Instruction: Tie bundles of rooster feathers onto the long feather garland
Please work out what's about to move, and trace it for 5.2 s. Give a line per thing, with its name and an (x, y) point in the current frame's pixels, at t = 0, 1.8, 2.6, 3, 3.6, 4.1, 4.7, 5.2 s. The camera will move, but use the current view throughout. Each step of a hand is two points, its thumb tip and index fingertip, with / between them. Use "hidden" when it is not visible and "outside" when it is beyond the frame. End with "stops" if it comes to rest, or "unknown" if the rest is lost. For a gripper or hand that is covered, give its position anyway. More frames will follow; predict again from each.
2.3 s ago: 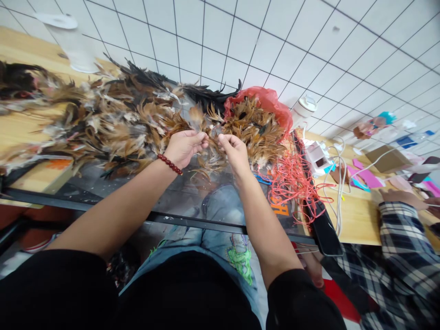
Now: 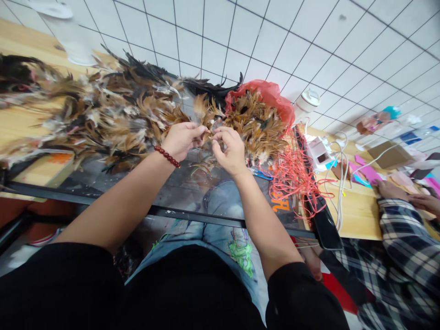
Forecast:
small brown feather bundle: (200, 111) hidden (213, 118) (215, 125) (217, 121) (217, 127) (218, 127) (214, 119)
right hand: (215, 141)/(211, 142) (200, 152)/(194, 151) (219, 143)/(218, 147) (220, 145)/(219, 148) (228, 132)/(225, 127) (222, 132)/(226, 145) (217, 133)/(221, 137) (208, 141)/(220, 122)

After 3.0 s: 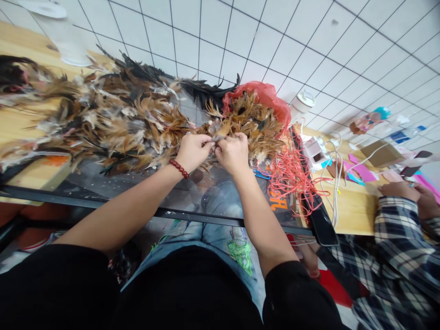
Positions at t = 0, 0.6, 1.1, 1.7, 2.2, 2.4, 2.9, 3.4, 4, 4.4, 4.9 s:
long brown feather garland: (125, 123) (125, 123) (125, 121) (127, 123) (124, 122) (123, 121) (124, 122) (122, 124) (119, 120) (118, 109) (119, 108)
blue thread snips: (261, 174) (261, 174) (261, 174) (261, 174) (261, 174) (261, 174) (261, 174) (261, 174) (261, 174) (261, 174) (252, 166)
small brown feather bundle: (214, 126) (216, 123) (216, 128) (217, 129) (213, 121) (211, 118) (214, 129) (208, 117) (206, 116) hidden hidden
left hand: (214, 145)/(213, 147) (215, 140)/(214, 145) (224, 148)/(222, 152) (226, 147)/(219, 153) (215, 135)/(214, 137) (215, 133)/(212, 137) (223, 146)/(222, 151) (213, 134)/(213, 136) (212, 129)/(210, 133) (201, 119)/(201, 124) (200, 121)/(200, 126)
right hand: (219, 146)/(218, 149) (226, 133)/(224, 128) (221, 134)/(225, 146) (216, 134)/(220, 139) (207, 142)/(219, 124) (210, 137)/(217, 126) (219, 134)/(218, 140) (208, 143)/(216, 127) (209, 143)/(211, 138) (251, 158)/(249, 160) (256, 172)/(254, 171)

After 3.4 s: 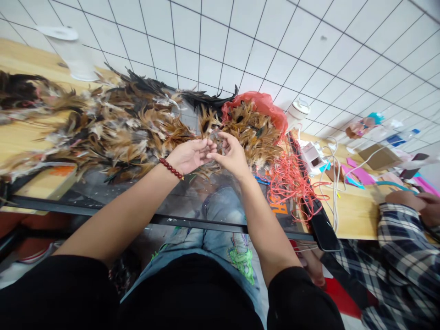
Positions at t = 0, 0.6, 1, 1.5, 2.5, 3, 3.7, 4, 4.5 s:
long brown feather garland: (127, 134) (124, 130) (124, 121) (124, 120) (122, 117) (119, 120) (121, 119) (121, 121) (126, 117)
blue thread snips: (262, 182) (262, 182) (262, 182) (251, 173) (217, 140) (215, 140) (244, 186) stops
left hand: (213, 141)/(213, 144) (212, 137)/(210, 141) (202, 128)/(201, 132) (201, 130)/(200, 134) (208, 134)/(206, 138) (207, 133)/(205, 138) (194, 125)/(194, 130) (200, 129)/(197, 135) (209, 136)/(208, 142)
right hand: (208, 150)/(215, 135) (209, 150)/(211, 145) (250, 163)/(249, 166) (256, 178)/(254, 176) (220, 143)/(223, 148) (218, 145)/(222, 145) (242, 188)/(245, 182) (221, 167)/(217, 169) (252, 171)/(248, 171)

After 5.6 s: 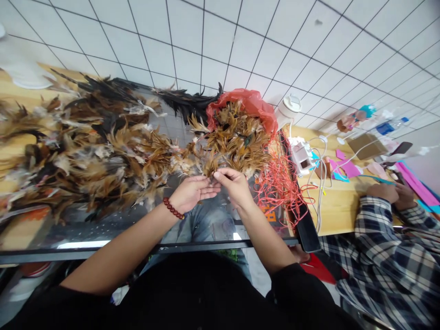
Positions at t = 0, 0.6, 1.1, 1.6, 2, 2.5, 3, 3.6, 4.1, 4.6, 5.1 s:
long brown feather garland: (100, 160) (105, 163) (101, 160) (99, 159) (91, 162) (95, 159) (90, 160) (90, 159) (94, 161) stops
small brown feather bundle: (210, 171) (211, 172) (165, 146) (218, 177) (213, 166) (214, 163) (208, 175) (170, 182) (196, 171) (198, 175) (194, 174)
left hand: (214, 181)/(215, 181) (212, 182)/(210, 186) (170, 156)/(172, 158) (215, 185)/(210, 191) (208, 180)/(210, 186) (207, 176)/(208, 174) (198, 168)/(202, 167) (177, 168)/(178, 171) (205, 155)/(203, 160) (203, 160)/(201, 166) (198, 160)/(198, 163)
right hand: (213, 173)/(215, 175) (222, 175)/(221, 172) (253, 198)/(249, 199) (208, 191)/(211, 185) (200, 174)/(206, 174) (205, 160)/(206, 162) (197, 171)/(198, 171) (203, 191)/(200, 189) (206, 160)/(204, 162) (202, 163)/(204, 159) (202, 165)/(203, 166)

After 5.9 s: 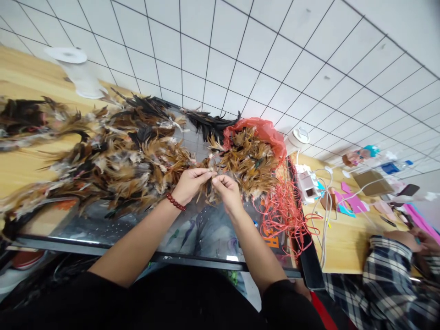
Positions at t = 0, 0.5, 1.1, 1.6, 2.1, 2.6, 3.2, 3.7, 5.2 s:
small brown feather bundle: (207, 187) (209, 190) (213, 197) (215, 197) hidden hidden hidden hidden hidden
left hand: (215, 174)/(215, 174) (217, 177)/(217, 176) (222, 189)/(218, 194) (223, 191)/(219, 197) (212, 174)/(211, 176) (200, 162)/(200, 166) (213, 172)/(211, 174) (217, 178)/(219, 177) (219, 177)/(216, 180)
right hand: (212, 178)/(214, 184) (212, 180)/(218, 183) (217, 191)/(216, 179) (217, 186)/(222, 188) (221, 182)/(223, 185) (222, 182)/(219, 179) (216, 179)/(215, 182) (212, 180)/(215, 187) (213, 181)/(219, 177)

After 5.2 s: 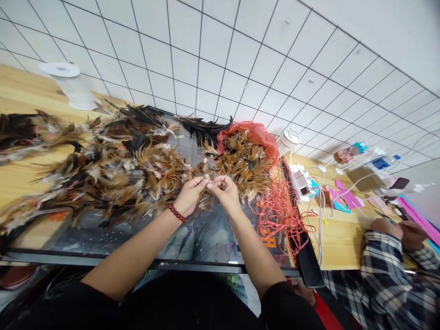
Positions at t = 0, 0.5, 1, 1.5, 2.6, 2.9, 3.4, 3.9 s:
left hand: (213, 180)/(211, 183) (217, 190)/(212, 200) (206, 175)/(203, 179) (211, 180)/(209, 182) (210, 177)/(206, 184) (218, 187)/(211, 197) (220, 190)/(215, 196) (214, 182)/(213, 189)
right hand: (207, 184)/(213, 181) (214, 185)/(212, 185) (211, 200)/(210, 200) (209, 184)/(213, 190) (212, 183)/(210, 178) (212, 185)/(209, 179) (215, 180)/(216, 183) (216, 180)/(210, 173)

